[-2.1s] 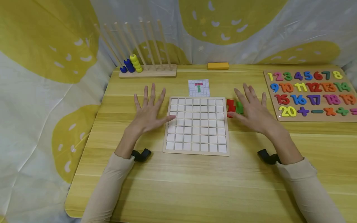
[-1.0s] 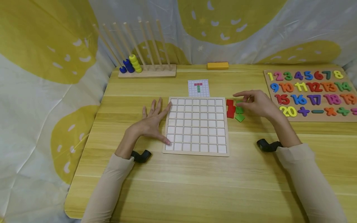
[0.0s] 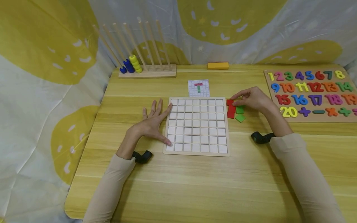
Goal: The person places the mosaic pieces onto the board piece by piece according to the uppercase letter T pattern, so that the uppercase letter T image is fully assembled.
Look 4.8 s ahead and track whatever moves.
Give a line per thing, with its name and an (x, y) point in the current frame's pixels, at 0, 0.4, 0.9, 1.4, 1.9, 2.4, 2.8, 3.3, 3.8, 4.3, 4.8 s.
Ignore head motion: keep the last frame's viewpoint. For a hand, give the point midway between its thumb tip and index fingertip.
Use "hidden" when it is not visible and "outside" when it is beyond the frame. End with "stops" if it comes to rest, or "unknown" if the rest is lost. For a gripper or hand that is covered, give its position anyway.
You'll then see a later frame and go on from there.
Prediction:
red square tile: (230, 102) (231, 100) (231, 100) (230, 98) (217, 103) (208, 108) (207, 108) stops
right hand: (229, 101) (229, 99) (230, 101) (229, 99) (216, 103) (207, 108) (205, 109) (205, 108) (203, 109) (216, 104) (231, 106)

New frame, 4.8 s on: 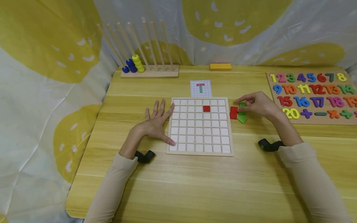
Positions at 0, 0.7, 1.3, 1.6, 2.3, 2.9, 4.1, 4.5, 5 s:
red square tile: (234, 110) (234, 109) (234, 109) (234, 109) (236, 109) (235, 108) (228, 103) (212, 105) (202, 108)
right hand: (233, 106) (233, 109) (231, 110) (231, 110) (233, 110) (233, 109) (226, 104) (210, 107) (200, 110)

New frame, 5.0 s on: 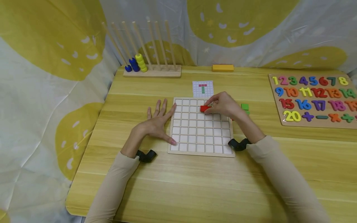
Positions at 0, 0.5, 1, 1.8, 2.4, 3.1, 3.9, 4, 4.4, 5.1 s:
right hand: (202, 110) (198, 110) (199, 110) (198, 110) (202, 107) (230, 112) (232, 118) stops

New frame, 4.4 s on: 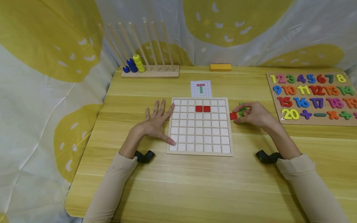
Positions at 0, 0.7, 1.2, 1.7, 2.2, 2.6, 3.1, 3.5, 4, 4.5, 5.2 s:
red square tile: (233, 116) (233, 116) (235, 111) (210, 106) (194, 108) (193, 108) stops
right hand: (231, 117) (232, 117) (232, 112) (208, 108) (192, 109) (189, 110) (189, 109) (188, 110) (188, 109) (202, 108) (245, 104)

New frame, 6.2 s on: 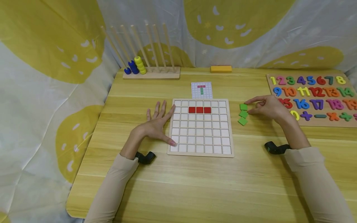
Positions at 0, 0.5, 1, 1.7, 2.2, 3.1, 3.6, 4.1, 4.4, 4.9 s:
green square tile: (243, 107) (243, 107) (244, 106) (244, 105) (227, 107) (201, 116) stops
right hand: (244, 108) (243, 108) (243, 108) (243, 105) (226, 107) (200, 118) stops

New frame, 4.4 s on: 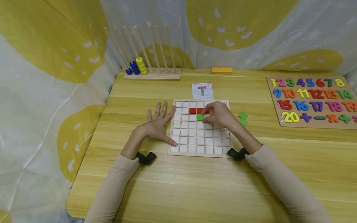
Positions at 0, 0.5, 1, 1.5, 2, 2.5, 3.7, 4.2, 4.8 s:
green square tile: (243, 116) (243, 116) (243, 116) (243, 116) (243, 116) (243, 116) (247, 116) (241, 114) (215, 121)
right hand: (199, 119) (198, 119) (216, 111) (244, 111) (245, 115) (243, 115) (245, 116) (239, 115) (213, 123)

